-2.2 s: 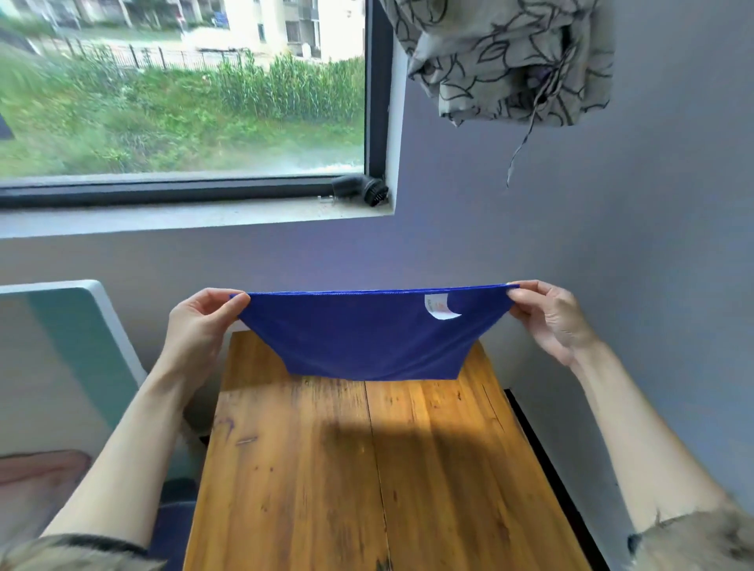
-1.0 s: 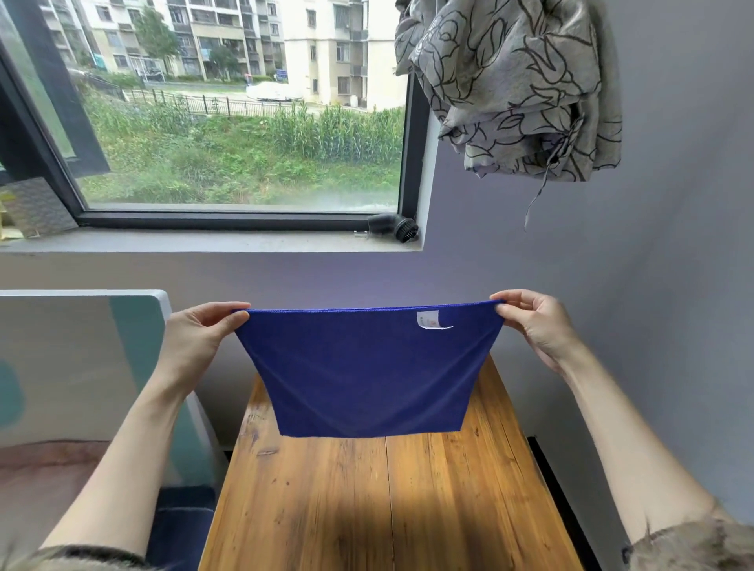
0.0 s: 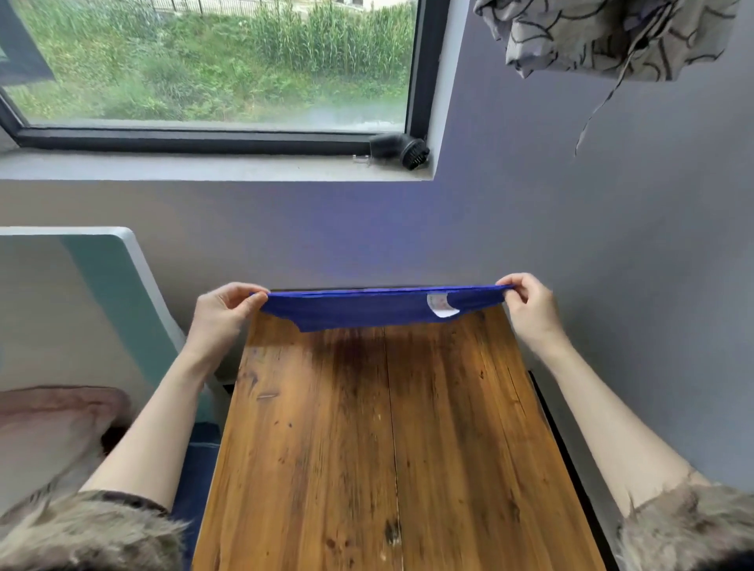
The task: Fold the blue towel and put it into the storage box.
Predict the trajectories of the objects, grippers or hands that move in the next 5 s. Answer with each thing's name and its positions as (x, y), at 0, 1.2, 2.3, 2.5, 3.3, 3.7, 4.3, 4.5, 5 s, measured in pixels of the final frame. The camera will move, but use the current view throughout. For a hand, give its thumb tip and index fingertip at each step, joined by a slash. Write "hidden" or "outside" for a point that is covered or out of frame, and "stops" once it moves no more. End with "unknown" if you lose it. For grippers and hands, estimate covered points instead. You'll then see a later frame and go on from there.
small blue towel: (379, 308) (385, 450) (381, 452) (381, 452) (381, 452) (383, 452) (380, 449) (390, 446) (424, 440)
left hand: (264, 294)/(269, 292) (296, 407)/(298, 408) (373, 432)/(367, 409) (370, 434)/(365, 408) (298, 456)/(284, 455) (302, 454)/(292, 457) (313, 450)/(311, 434) (343, 434)/(339, 418) (447, 435)/(441, 419)
right hand: (509, 290)/(496, 283) (469, 411)/(464, 408) (395, 433)/(401, 406) (395, 440)/(402, 414) (370, 471)/(375, 440) (363, 476)/(370, 446) (363, 474)/(367, 441) (398, 465)/(398, 439) (474, 480)/(464, 467)

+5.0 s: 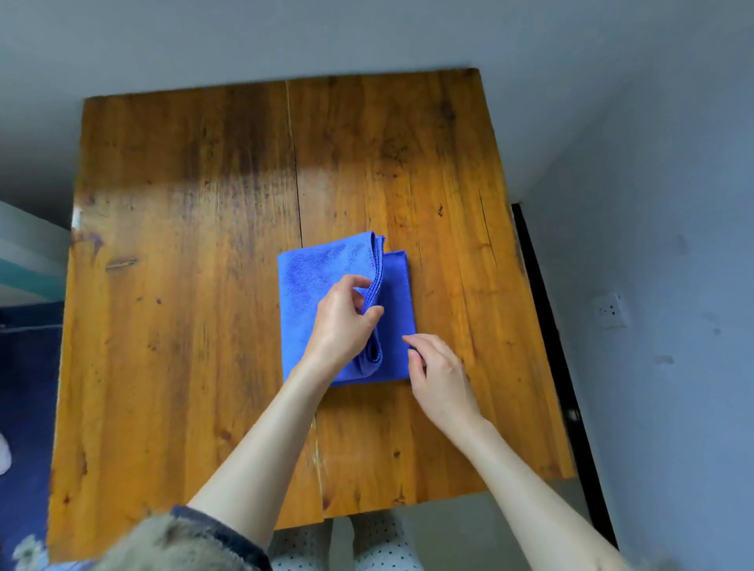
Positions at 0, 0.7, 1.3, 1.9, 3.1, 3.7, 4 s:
small blue towel: (345, 308) (356, 316) (359, 314) (359, 314) (357, 318) (206, 439) outside
left hand: (376, 300)/(370, 279) (404, 315)/(405, 291) (350, 344)/(339, 313) (347, 295)/(331, 259) (313, 324)/(305, 308) (145, 471)/(134, 444) outside
right hand: (414, 352)/(405, 336) (428, 327)/(415, 327) (413, 316)/(412, 317) (379, 286)/(387, 249) (403, 302)/(400, 313) (259, 392)/(251, 385) (22, 570)/(14, 560)

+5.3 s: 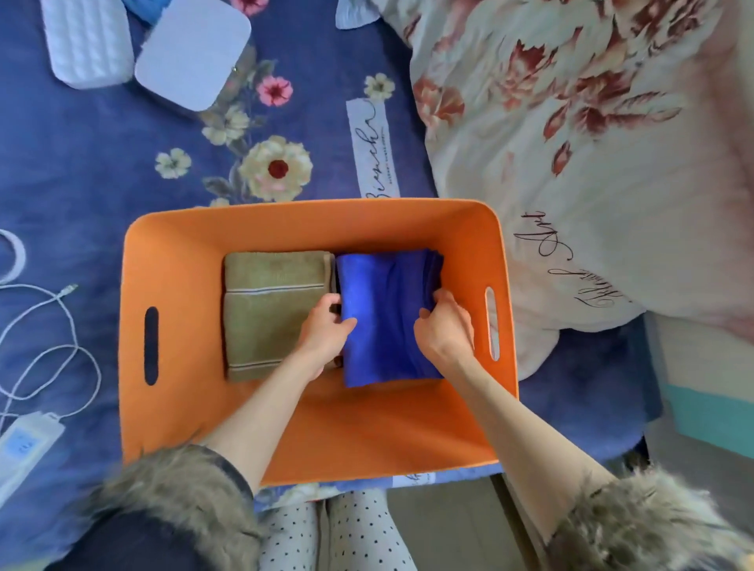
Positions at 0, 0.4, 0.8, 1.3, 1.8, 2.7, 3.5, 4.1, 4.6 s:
left hand: (353, 317)/(346, 296) (350, 311)/(342, 291) (376, 358)/(376, 283) (371, 348)/(367, 269) (356, 350)/(353, 298) outside unknown
right hand: (429, 311)/(436, 293) (428, 305)/(435, 288) (418, 321)/(409, 266) (421, 336)/(404, 264) (416, 363)/(442, 297) unknown

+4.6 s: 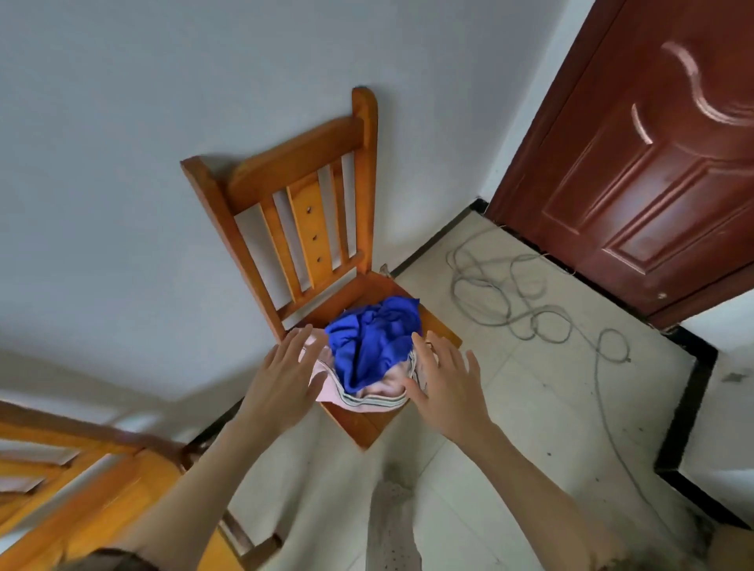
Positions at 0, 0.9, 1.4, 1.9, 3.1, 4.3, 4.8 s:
long blue towel: (371, 339) (377, 331) (385, 302) (403, 207) hidden hidden hidden
left hand: (326, 367)/(325, 331) (366, 369)/(358, 369) (371, 272)/(370, 274) (373, 103)/(375, 109) unknown
right hand: (405, 372)/(416, 330) (378, 367)/(370, 365) (396, 278)/(401, 283) (429, 112)/(422, 118) unknown

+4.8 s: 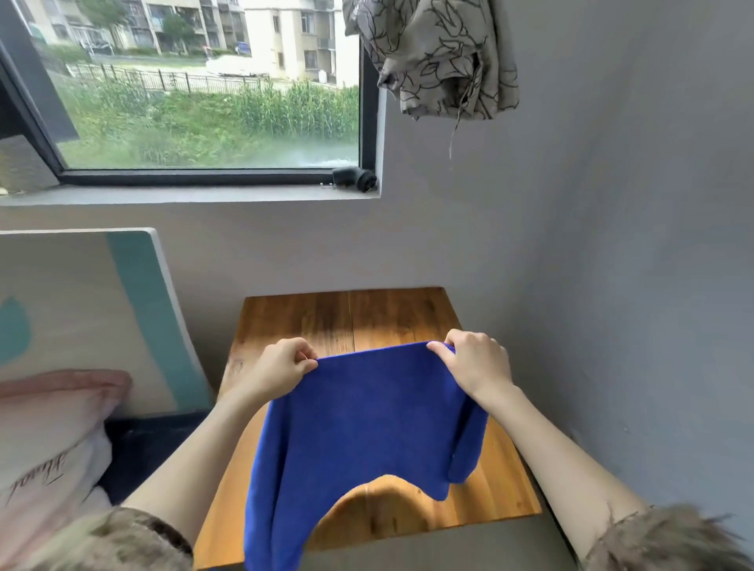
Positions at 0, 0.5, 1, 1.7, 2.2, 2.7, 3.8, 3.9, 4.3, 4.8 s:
long blue towel: (365, 424) (382, 370) (362, 396) (335, 381) (343, 393) (334, 382) (326, 400) stops
left hand: (310, 359)/(313, 363) (330, 320)/(338, 320) (287, 416)/(281, 412) (248, 397)/(246, 395) (260, 396)/(258, 398) (246, 377)/(246, 377) (261, 366)/(252, 356) (260, 369)/(255, 361) (265, 374)/(260, 357) (262, 412)/(259, 396)
right hand: (432, 335)/(453, 351) (425, 305)/(423, 311) (362, 380)/(363, 368) (323, 432)/(332, 404) (321, 429)/(331, 406) (323, 429)/(332, 405) (305, 359)/(313, 344) (304, 368)/(312, 352) (302, 371)/(311, 353) (278, 419)/(290, 390)

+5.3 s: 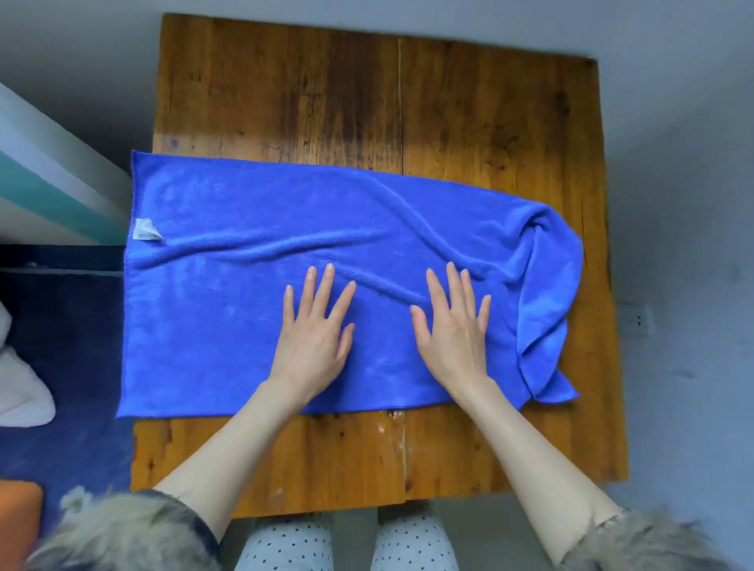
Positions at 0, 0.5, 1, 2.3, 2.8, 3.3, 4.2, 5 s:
long blue towel: (353, 292) (356, 293) (394, 292) (420, 297) (400, 287) (376, 285) (240, 316) (286, 291)
left hand: (346, 325)/(347, 283) (494, 342)/(482, 283) (491, 332)/(486, 280) (600, 383)/(587, 360) (523, 339)/(528, 352) (476, 329)/(482, 345) (90, 400)/(54, 433) (145, 370)/(144, 388)
right hand: (415, 307)/(432, 269) (555, 304)/(561, 310) (625, 254)/(626, 261) (595, 344)/(589, 365) (638, 233)/(618, 250) (602, 214)/(606, 208) (145, 118)/(141, 125) (292, 206)/(299, 182)

